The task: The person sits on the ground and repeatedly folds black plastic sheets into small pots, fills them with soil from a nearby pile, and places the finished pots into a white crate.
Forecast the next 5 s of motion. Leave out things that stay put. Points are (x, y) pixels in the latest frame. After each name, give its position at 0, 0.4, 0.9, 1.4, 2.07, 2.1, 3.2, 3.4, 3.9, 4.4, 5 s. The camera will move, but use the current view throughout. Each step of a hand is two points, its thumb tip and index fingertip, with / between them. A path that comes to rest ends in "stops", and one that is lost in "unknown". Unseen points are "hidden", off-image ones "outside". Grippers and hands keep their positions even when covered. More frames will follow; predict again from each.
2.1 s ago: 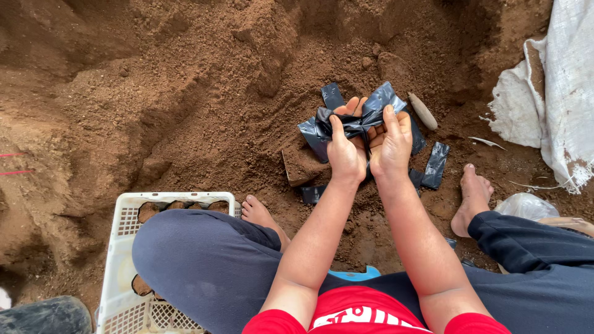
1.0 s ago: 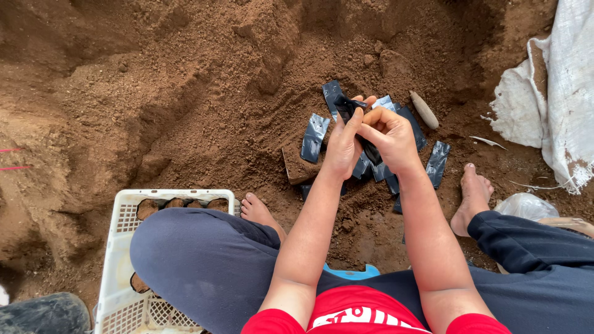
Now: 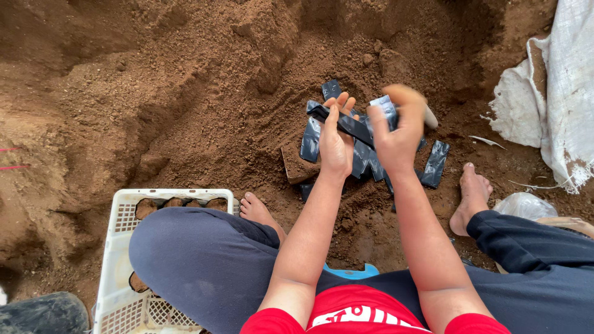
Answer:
stack of flat black plastic bags: (338, 121) (347, 107) (341, 108) (333, 121) (342, 108) (342, 107) (339, 109) (345, 104) (344, 104) (329, 117) (336, 119)
left hand: (330, 109)/(334, 99) (349, 108)/(358, 93) (338, 111)/(346, 94) (315, 115)/(324, 95) (340, 107)/(349, 89) (342, 107)/(351, 88) (311, 111)/(335, 87) (334, 107)/(342, 88) (342, 111)/(339, 91) (320, 111)/(322, 95) (337, 107)/(339, 104)
right hand: (374, 109)/(389, 90) (352, 124)/(359, 126) (356, 115)/(360, 117) (406, 104)/(402, 97) (351, 124)/(355, 123) (352, 124)/(356, 125) (346, 122)/(349, 107) (351, 123)/(352, 120) (355, 118)/(361, 119) (373, 107)/(379, 103) (406, 97)/(393, 102)

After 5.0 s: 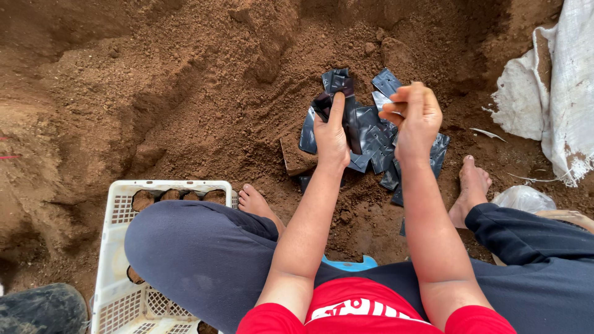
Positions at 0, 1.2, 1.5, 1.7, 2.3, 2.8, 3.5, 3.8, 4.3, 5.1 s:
stack of flat black plastic bags: (338, 109) (346, 108) (347, 106) (341, 108) (344, 105) (351, 96) (340, 101) hidden hidden hidden
small black plastic planting bag: hidden hidden hidden hidden hidden hidden hidden (353, 103) (376, 114) (364, 104)
left hand: (340, 97)/(342, 94) (336, 100)/(346, 83) (338, 100)/(349, 76) (324, 105)/(330, 79) (326, 100)/(330, 83) (341, 103)/(352, 85) (313, 107)/(320, 85) (318, 99)/(331, 78) (378, 118)/(372, 123) (361, 108)/(347, 105)
right hand: (410, 87)/(397, 93) (354, 114)/(354, 107) (359, 108)/(358, 112) (394, 101)/(388, 103) (390, 94)/(398, 94) (357, 111)/(363, 112) (424, 100)/(417, 98) (388, 106)/(385, 107) (383, 96)/(382, 117) (370, 109)/(381, 108)

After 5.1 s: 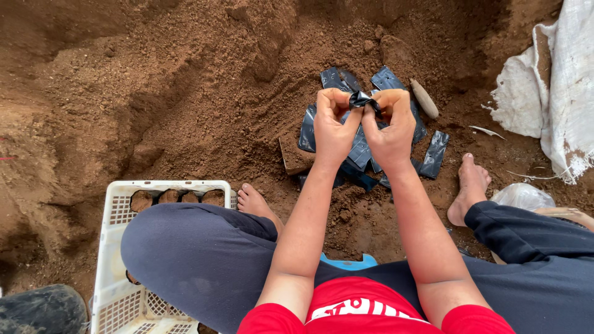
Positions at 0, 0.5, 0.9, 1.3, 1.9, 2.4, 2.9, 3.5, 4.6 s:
small black plastic planting bag: (363, 100) (364, 101) (358, 102) (348, 118) (293, 125) (263, 124) (296, 118) (301, 124) (304, 129)
left hand: (360, 104)/(346, 101) (356, 105)/(344, 103) (357, 109)/(343, 103) (344, 117)/(328, 117) (288, 126)/(274, 136) (256, 122)/(240, 125) (284, 126)/(271, 117) (290, 124)/(278, 130) (295, 132)/(284, 144)
right hand: (369, 105)/(380, 104) (363, 108)/(370, 104) (366, 109)/(377, 94) (361, 119)/(369, 118) (309, 123)/(314, 125) (278, 132)/(274, 122) (311, 117)/(311, 107) (314, 123)/(324, 117) (312, 122)/(325, 129)

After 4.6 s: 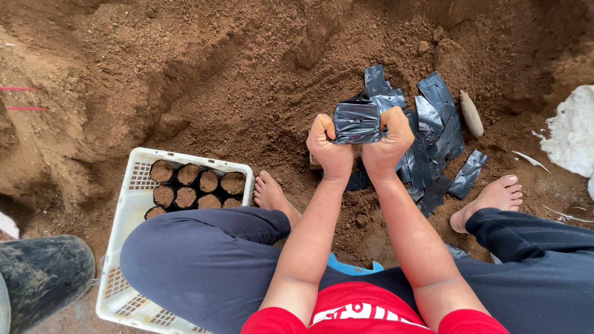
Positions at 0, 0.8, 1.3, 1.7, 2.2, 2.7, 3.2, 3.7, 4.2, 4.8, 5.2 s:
small black plastic planting bag: (356, 123) (309, 117) (331, 135) (336, 138) (336, 115) (334, 96) (336, 93) (333, 93) (353, 106) (348, 123) (355, 127)
loose pile of black plastic bags: (421, 144) (414, 135) (430, 139) (434, 152) (442, 152) stops
left hand: (345, 124)/(332, 136) (291, 124)/(290, 114) (315, 124)/(322, 119) (323, 124)/(330, 114) (317, 121)/(322, 105) (323, 97)/(323, 87) (324, 95)/(325, 85) (323, 93)/(326, 82) (343, 113)/(344, 88) (337, 116)/(339, 112) (347, 119)/(348, 116)
right hand: (366, 117)/(380, 128) (341, 148)/(347, 127) (384, 110)/(387, 96) (396, 115)/(392, 111) (401, 109)/(405, 105) (385, 94)/(372, 101) (380, 85)/(364, 87) (386, 69)/(364, 70) (372, 86)/(364, 71) (355, 144)/(354, 139) (352, 144)/(358, 138)

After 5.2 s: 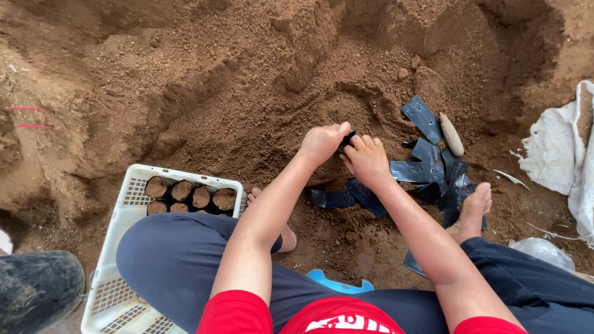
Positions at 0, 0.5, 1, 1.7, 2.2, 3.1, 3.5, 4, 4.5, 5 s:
small black plastic planting bag: (346, 142) (344, 140) (322, 127) (337, 140) (338, 141) (330, 142) (322, 140) (337, 139) (353, 136) (356, 138)
left hand: (339, 135)/(340, 132) (334, 139)/(347, 131) (309, 132)/(321, 113) (323, 130)/(328, 122) (332, 141)/(340, 132) (298, 127)/(299, 115) (307, 139)/(305, 135) (299, 119)/(331, 118) (305, 115)/(350, 120) (313, 115)/(353, 113)
right hand: (344, 158)/(349, 152) (349, 150)/(359, 144) (321, 169)/(316, 157) (366, 134)/(374, 126) (375, 103)/(366, 107) (345, 115)/(349, 113) (316, 139)/(323, 138) (339, 132)/(343, 134) (359, 148)/(363, 133) (364, 134)/(362, 132)

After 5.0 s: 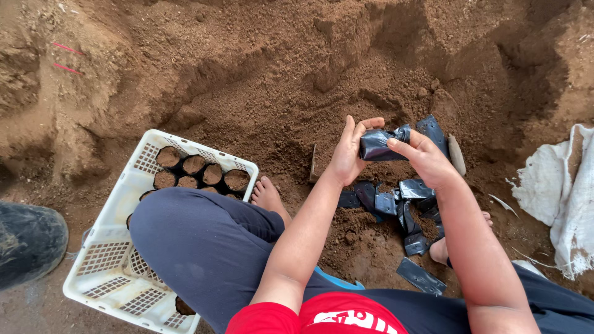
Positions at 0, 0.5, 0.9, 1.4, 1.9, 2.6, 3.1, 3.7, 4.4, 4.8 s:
small black plastic planting bag: (383, 145) (380, 147) (388, 151) (386, 148) (370, 145) (358, 159) (358, 159) (357, 165) stops
left hand: (347, 118)/(382, 123) (342, 121)/(380, 130) (350, 127)/(377, 132) (342, 118)/(383, 123) (322, 115)/(345, 116) (340, 112)/(327, 111) (378, 112)/(375, 109) (350, 156)/(349, 152) (364, 150)/(369, 148) (367, 149)/(368, 148)
right hand: (392, 142)/(387, 141) (386, 153)/(383, 147) (399, 140)/(397, 146) (390, 144)/(387, 143) (374, 142)/(378, 148) (393, 131)/(395, 131) (393, 108)/(380, 110) (392, 117)/(384, 123) (374, 172)/(370, 157) (367, 176)/(371, 171)

